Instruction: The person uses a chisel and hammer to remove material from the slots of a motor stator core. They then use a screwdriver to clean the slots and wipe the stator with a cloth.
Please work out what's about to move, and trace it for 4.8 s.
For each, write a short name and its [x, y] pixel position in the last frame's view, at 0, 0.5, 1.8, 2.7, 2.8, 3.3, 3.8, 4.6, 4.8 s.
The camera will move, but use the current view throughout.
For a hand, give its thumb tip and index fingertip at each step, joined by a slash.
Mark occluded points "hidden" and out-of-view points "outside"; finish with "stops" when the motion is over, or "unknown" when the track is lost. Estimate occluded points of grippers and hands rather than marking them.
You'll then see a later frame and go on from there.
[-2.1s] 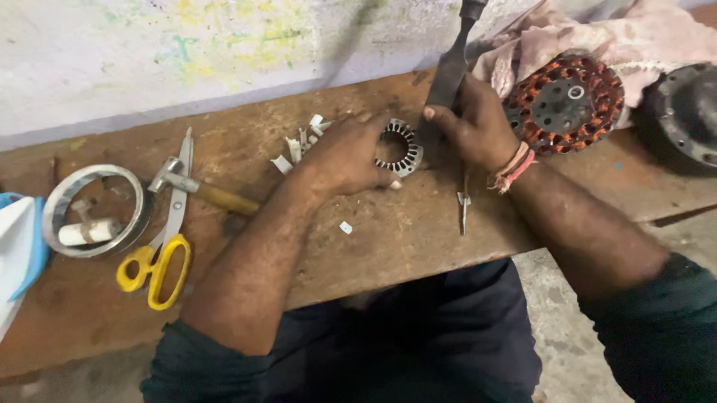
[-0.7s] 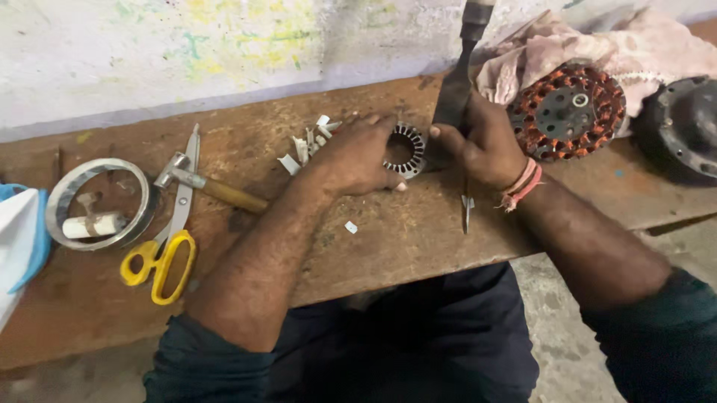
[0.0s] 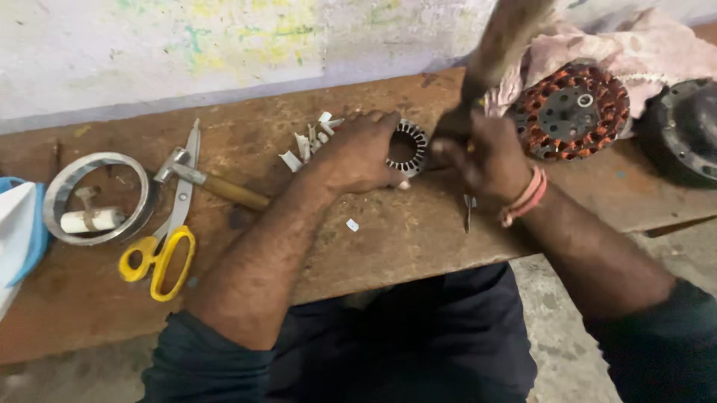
wooden-handled chisel: [475, 85] [482, 82] [467, 70] [466, 63] [473, 89] [465, 55] [379, 52] [383, 68] [350, 54]
left hand: [403, 184]/[393, 122] [405, 185]/[397, 116] [405, 184]/[393, 113] [404, 183]/[393, 115] [403, 181]/[392, 113] [402, 184]/[395, 109] [409, 100]/[413, 91] [405, 122]/[402, 122] [384, 106]/[385, 109]
right hand: [440, 146]/[441, 142] [441, 140]/[442, 135] [438, 135]/[443, 126] [439, 133]/[442, 117] [433, 142]/[435, 126] [442, 113]/[445, 88] [407, 123]/[425, 104] [410, 198]/[402, 122] [396, 189]/[404, 111]

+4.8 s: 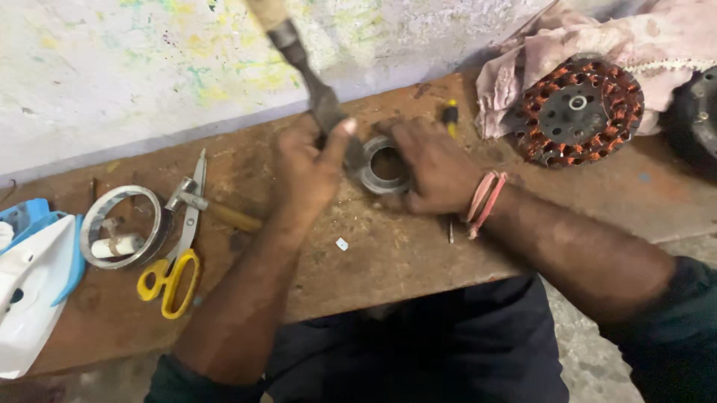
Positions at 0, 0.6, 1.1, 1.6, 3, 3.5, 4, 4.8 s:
wooden-handled chisel: [309, 76] [317, 76] [302, 79] [333, 85] [319, 82] stops
left hand: [351, 125]/[355, 126] [344, 122]/[340, 123] [335, 121]/[333, 122] [358, 132]/[352, 129] [350, 131]/[345, 133] [348, 132]/[343, 133] [353, 130]/[346, 128] [350, 133]/[343, 121]
right hand: [377, 205]/[379, 125] [388, 214]/[381, 114] [386, 213]/[383, 116] [379, 210]/[377, 116] [385, 212]/[380, 118] [389, 211]/[385, 121] [375, 213]/[372, 114] [380, 214]/[380, 117]

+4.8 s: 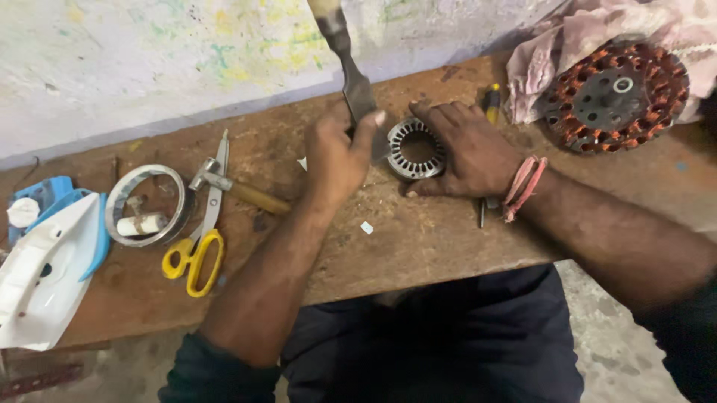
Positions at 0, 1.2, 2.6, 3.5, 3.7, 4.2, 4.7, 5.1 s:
wooden-handled chisel: [348, 64] [381, 86] [366, 83] [389, 99] [383, 98] [356, 78] [296, 79] [307, 76]
left hand: [377, 113]/[370, 101] [393, 142]/[382, 126] [392, 138]/[376, 139] [404, 153]/[401, 129] [404, 151]/[390, 149] [396, 133]/[389, 124] [361, 107]/[351, 103] [362, 125]/[356, 117]
right hand: [403, 197]/[408, 98] [413, 196]/[415, 105] [414, 196]/[419, 106] [416, 190]/[416, 103] [414, 191]/[415, 102] [403, 195]/[405, 95] [392, 195]/[403, 103] [408, 205]/[401, 102]

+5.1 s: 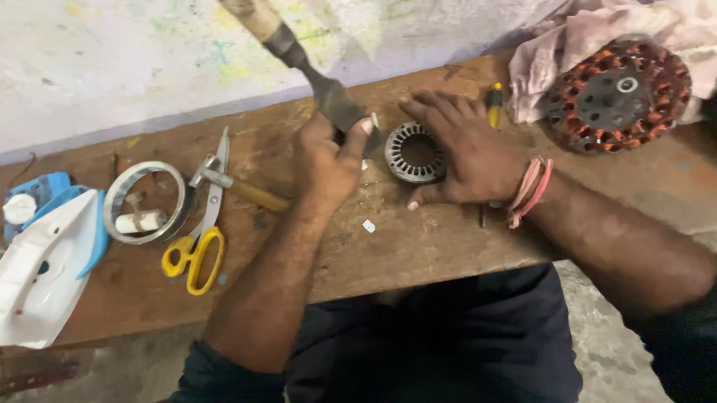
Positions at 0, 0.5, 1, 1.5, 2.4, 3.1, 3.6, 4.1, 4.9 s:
wooden-handled chisel: [310, 74] [345, 78] [357, 79] [337, 76] [350, 78] [284, 115] [287, 136] [280, 130] [280, 130]
yellow-handled screwdriver: [494, 118] [494, 118] [494, 118] [494, 118] [494, 118] [510, 147] [534, 91] [475, 27] [427, 38]
left hand: [366, 123]/[359, 115] [383, 134]/[373, 123] [394, 136]/[388, 127] [385, 136]/[381, 131] [391, 141]/[384, 127] [304, 166]/[300, 164] [283, 187]/[264, 179] [383, 167]/[382, 112] [393, 165]/[367, 120]
right hand: [411, 204]/[405, 100] [410, 195]/[404, 106] [389, 196]/[387, 93] [399, 193]/[394, 99] [411, 193]/[409, 110] [491, 195]/[513, 184] [553, 142]/[565, 112] [428, 83]/[433, 72] [394, 120]/[396, 110]

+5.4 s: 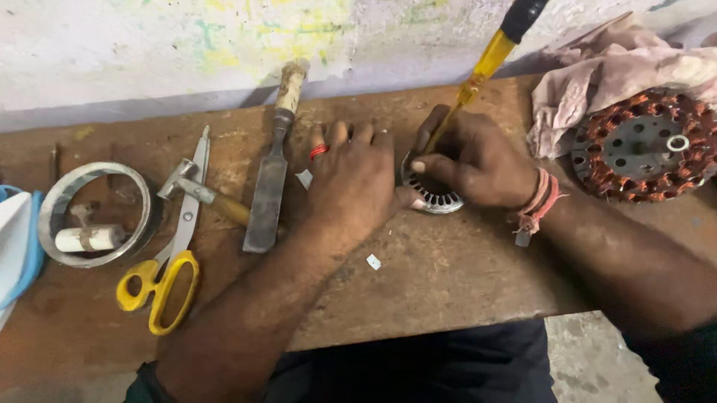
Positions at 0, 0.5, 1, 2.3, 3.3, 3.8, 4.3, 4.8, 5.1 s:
yellow-handled screwdriver: [477, 78] [480, 80] [484, 77] [480, 89] [524, 83] [523, 84] [522, 85] [554, 82] [598, 78]
left hand: [414, 205]/[386, 130] [416, 202]/[387, 132] [419, 202]/[383, 140] [416, 207]/[376, 145] [430, 247]/[436, 197] [431, 242]/[422, 214] [430, 240]/[427, 196] [440, 207]/[421, 181] [444, 178]/[410, 155]
right hand: [418, 165]/[421, 149] [419, 162]/[424, 151] [426, 154]/[432, 146] [418, 166]/[423, 154] [452, 134]/[457, 124] [447, 128]/[455, 121] [450, 125]/[462, 116] [468, 102]/[477, 93] [501, 88]/[503, 90]

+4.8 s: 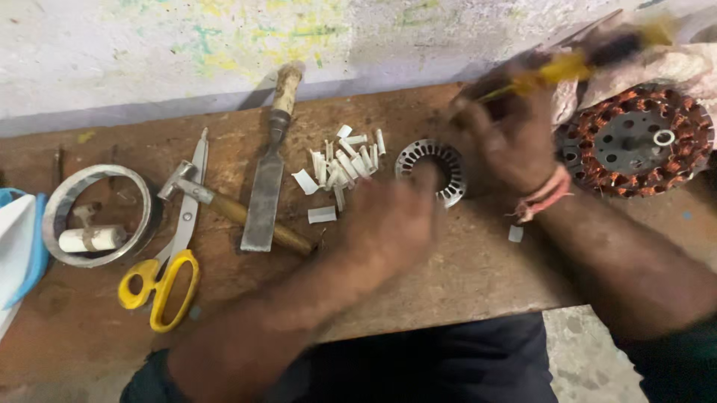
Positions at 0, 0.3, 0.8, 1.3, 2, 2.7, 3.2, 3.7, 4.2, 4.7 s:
slotted metal stator core: [431, 174] [440, 171] [427, 153] [429, 155] [428, 153] [431, 157] [417, 160] [428, 161] stops
yellow-handled screwdriver: [540, 76] [589, 72] [513, 145] [518, 159] [504, 160] [506, 171] [502, 240] [520, 258] stops
pink cloth rag: [627, 69] [627, 69] [627, 69] [627, 69] [627, 69] [627, 69] [627, 69] [627, 69] [656, 63] [701, 64]
left hand: [433, 200]/[415, 175] [437, 172]/[404, 150] [430, 146]/[404, 123] [436, 133]/[408, 121] [416, 197]/[422, 105] [422, 158]/[421, 114] [417, 158]/[402, 116] [429, 168]/[416, 117] [423, 156]/[406, 118] [426, 153]/[408, 118]
right hand: [460, 97]/[468, 88] [491, 83]/[493, 85] [460, 134]/[463, 120] [459, 145]/[439, 109] [454, 149]/[437, 112] [455, 152]/[441, 112] [501, 185]/[480, 181] outside outside outside

